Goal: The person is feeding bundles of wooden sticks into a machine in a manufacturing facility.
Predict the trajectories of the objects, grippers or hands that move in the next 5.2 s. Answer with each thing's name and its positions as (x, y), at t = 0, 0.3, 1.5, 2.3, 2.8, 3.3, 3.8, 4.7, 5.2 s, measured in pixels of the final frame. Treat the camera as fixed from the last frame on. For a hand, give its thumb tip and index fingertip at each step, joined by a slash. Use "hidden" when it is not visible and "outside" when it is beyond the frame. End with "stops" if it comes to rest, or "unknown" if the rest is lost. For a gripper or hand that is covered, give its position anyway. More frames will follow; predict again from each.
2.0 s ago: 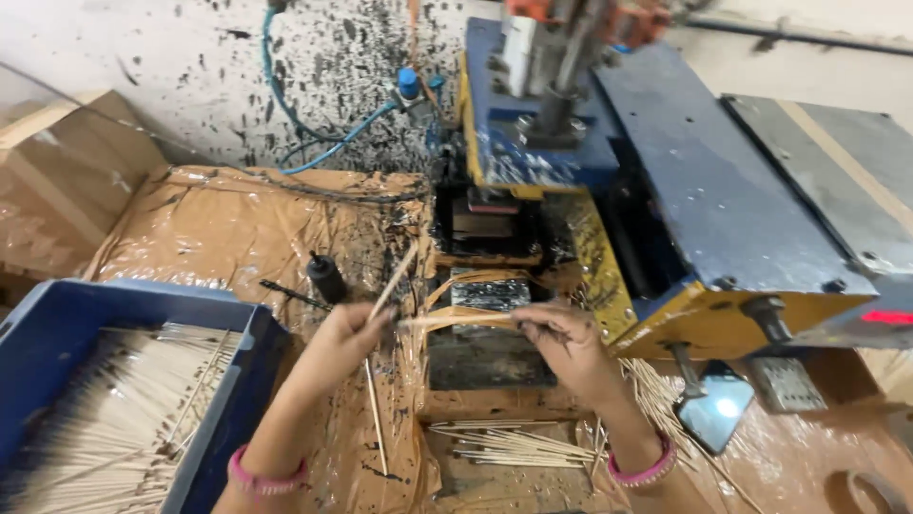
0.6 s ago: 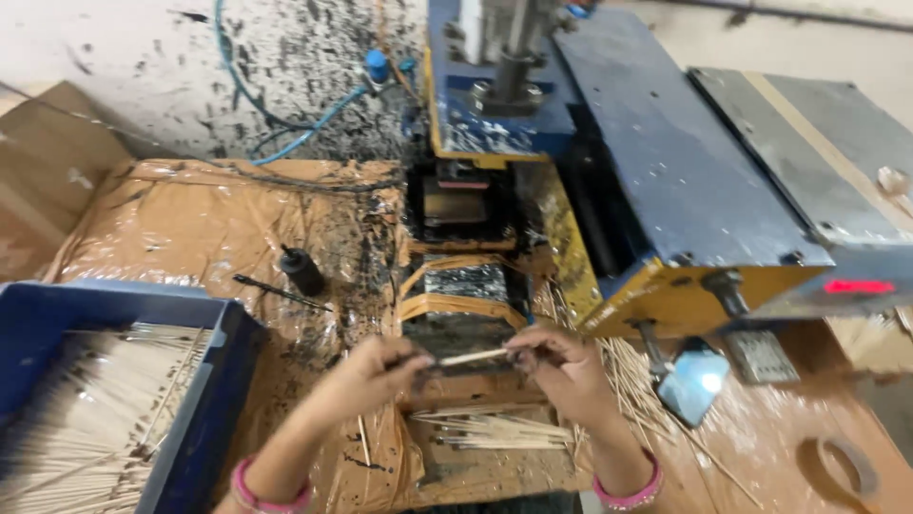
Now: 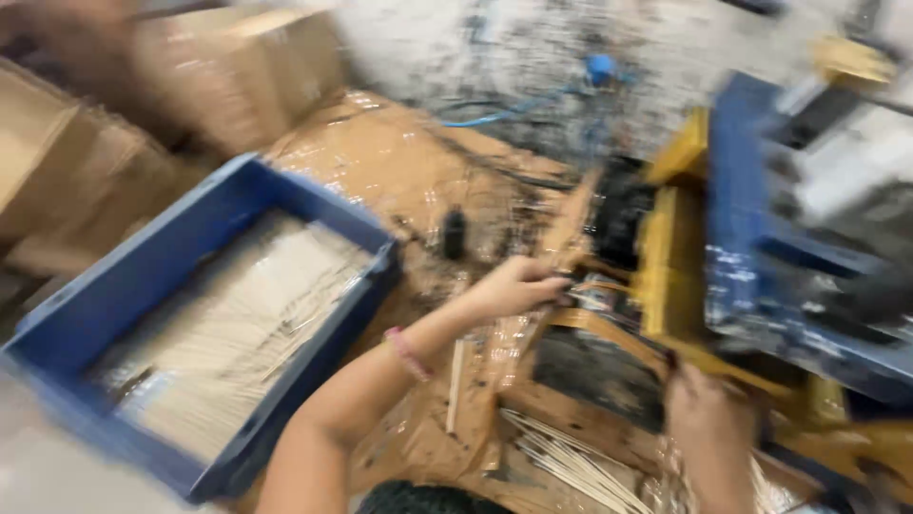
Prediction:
bundle of wooden sticks: hidden hidden hidden (548, 414) (507, 352) (431, 374) (471, 314) (533, 237) (456, 335)
thin wooden stick: (599, 297) (594, 321) (558, 480) hidden hidden hidden hidden hidden hidden
thin wooden stick: hidden hidden hidden hidden hidden hidden (605, 389) (578, 308) hidden
left hand: (563, 285)/(562, 300) (427, 260)/(420, 258) unknown
right hand: (680, 377)/(679, 357) (674, 398)/(661, 373) outside/(672, 511) (629, 438)/(636, 406) (549, 419)/(562, 368) (426, 396)/(446, 345) (636, 403)/(638, 388) (673, 391)/(663, 383) (706, 463)/(720, 440)

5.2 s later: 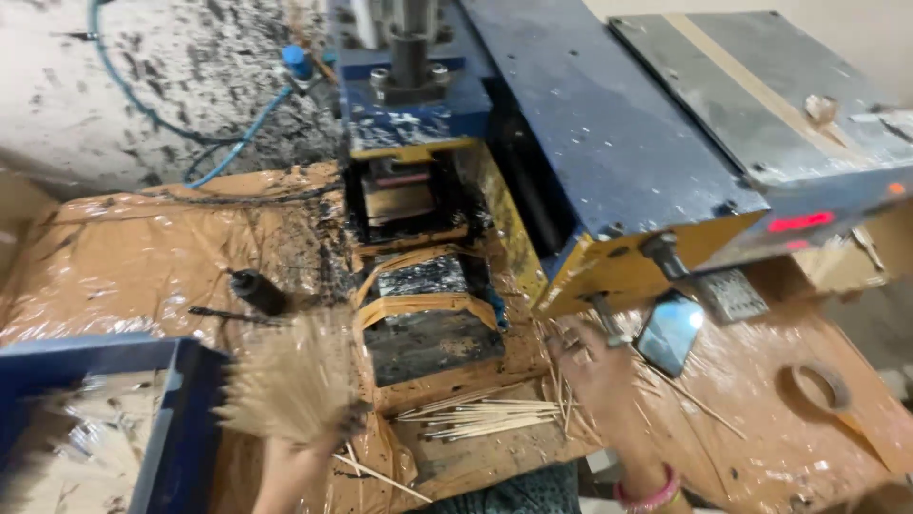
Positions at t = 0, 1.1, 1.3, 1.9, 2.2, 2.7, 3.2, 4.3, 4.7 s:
bundle of wooden sticks: (292, 385) (281, 277) (239, 353) (278, 271) (304, 250) (256, 333) (347, 327) (259, 333) (388, 328)
thin wooden stick: hidden hidden (297, 316) (404, 304) (407, 285) hidden hidden hidden hidden
thin wooden stick: hidden hidden hidden hidden hidden hidden hidden (327, 295) (447, 353)
left hand: (342, 414)/(347, 399) (329, 322)/(331, 307) (307, 386)/(306, 371) (324, 323)/(327, 300) (351, 289)/(353, 275) (310, 371)/(307, 348) (365, 381)/(372, 355) (308, 376)/(319, 362) (383, 388)/(377, 359)
right hand: (558, 349)/(558, 324) (532, 312)/(511, 286) (592, 327)/(592, 314) (471, 309)/(449, 294) (495, 296)/(478, 278) (571, 334)/(559, 318) (495, 339)/(484, 322) (620, 314)/(615, 296) (505, 336)/(494, 321)

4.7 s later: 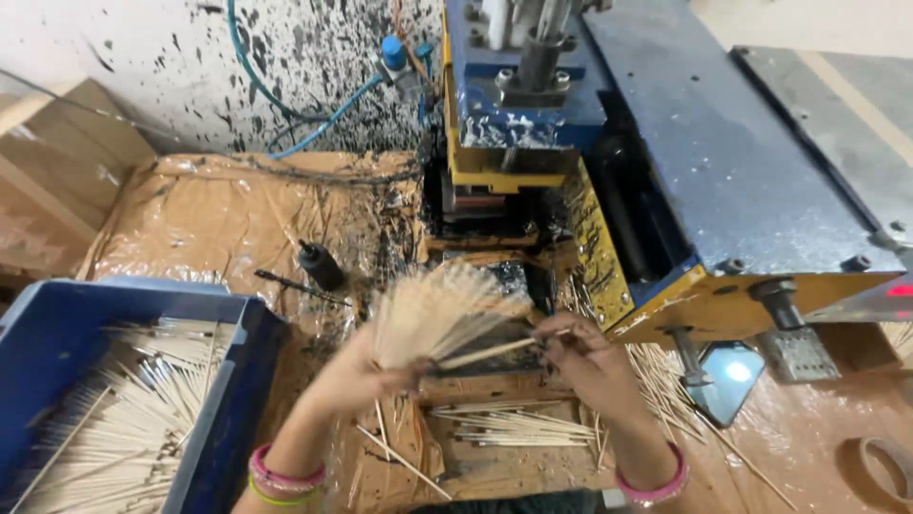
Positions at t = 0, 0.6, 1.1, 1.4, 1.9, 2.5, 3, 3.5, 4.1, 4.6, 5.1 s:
bundle of wooden sticks: (435, 317) (379, 231) (307, 294) (429, 353) (379, 232) (344, 274) (355, 391) (375, 228) (327, 276) (439, 353) (381, 222)
thin wooden stick: (488, 351) (448, 281) hidden hidden hidden hidden hidden hidden hidden hidden hidden
thin wooden stick: hidden hidden (360, 260) (502, 367) (475, 281) (468, 279) hidden hidden hidden hidden hidden
thin wooden stick: hidden hidden hidden hidden hidden hidden (453, 375) (475, 279) (517, 304) hidden hidden
thin wooden stick: hidden hidden hidden hidden hidden hidden hidden hidden hidden (488, 375) (477, 274)
left hand: (422, 373)/(421, 344) (413, 276)/(418, 263) (353, 330)/(354, 313) (411, 390)/(416, 373) (403, 278)/(410, 262) (367, 310)/(369, 293) (374, 408)/(380, 395) (407, 276)/(414, 269) (364, 328)/(370, 312) (421, 385)/(426, 371) (415, 276)/(420, 265)
right hand: (547, 346)/(540, 329) (547, 316)/(542, 298) (633, 361)/(631, 341) (586, 373)/(584, 358) (551, 290)/(526, 270) (577, 322)/(564, 300) (567, 387)/(558, 353) (546, 296)/(526, 271) (608, 342)/(596, 320) (556, 370)/(546, 346) (550, 297)/(534, 273)

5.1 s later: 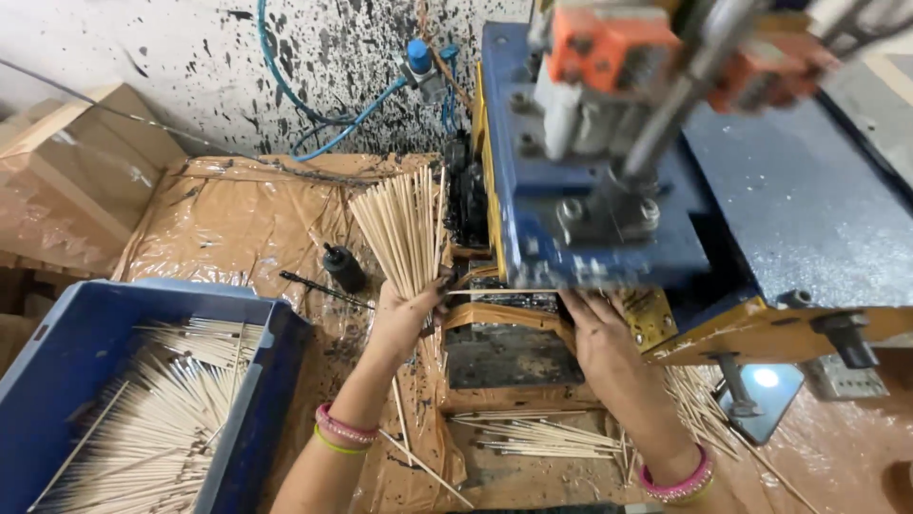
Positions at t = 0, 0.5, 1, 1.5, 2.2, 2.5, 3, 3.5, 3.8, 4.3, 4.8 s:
bundle of wooden sticks: (404, 236) (354, 275) (481, 381) (400, 241) (318, 321) (481, 389) (411, 241) (371, 275) (341, 329) (372, 260) (334, 325)
thin wooden stick: (502, 291) (526, 309) hidden hidden hidden hidden hidden hidden hidden hidden hidden
thin wooden stick: hidden hidden (526, 411) (496, 295) hidden hidden hidden hidden hidden hidden hidden
thin wooden stick: hidden hidden hidden hidden (384, 300) (527, 416) (504, 296) (521, 314) hidden hidden hidden
thin wooden stick: hidden hidden hidden hidden hidden hidden hidden hidden hidden (492, 350) (510, 371)
left hand: (438, 291)/(442, 279) (389, 323)/(392, 316) (449, 417)/(453, 394) (431, 288)/(439, 279) (377, 358)/(380, 351) (453, 420)/(464, 402) (440, 289)/(449, 283) (405, 322)/(408, 310) (388, 376)/(396, 375) (403, 320)/(406, 310) (373, 366)/(381, 373)
right hand: (579, 318)/(562, 291) (621, 356)/(614, 339) (594, 412)/(577, 377) (577, 320)/(551, 290) (696, 399)/(696, 379) (589, 402)/(579, 383) (576, 318)/(554, 290) (617, 362)/(607, 332) (680, 411)/(685, 382) (560, 340)/(543, 324) (595, 377)/(591, 357)

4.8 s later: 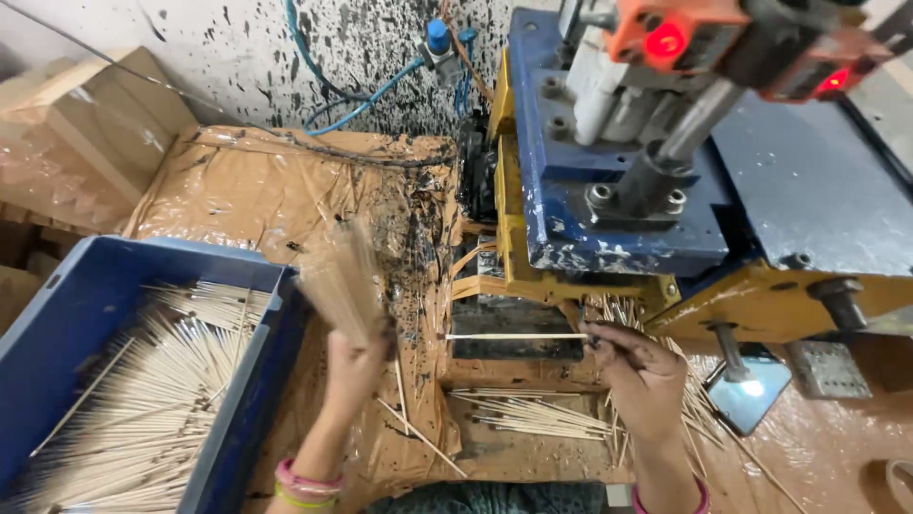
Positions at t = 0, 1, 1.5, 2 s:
bundle of wooden sticks: (347, 286) (428, 189) (435, 201) (335, 308)
thin wooden stick: (516, 337) (508, 254) (489, 267) hidden
left hand: (382, 328)/(389, 336) (452, 248)/(466, 236) (459, 260)/(471, 253) (394, 338)/(397, 335)
right hand: (598, 346)/(596, 327) (576, 290)/(561, 253) (590, 324)/(590, 316) (706, 383)/(708, 345)

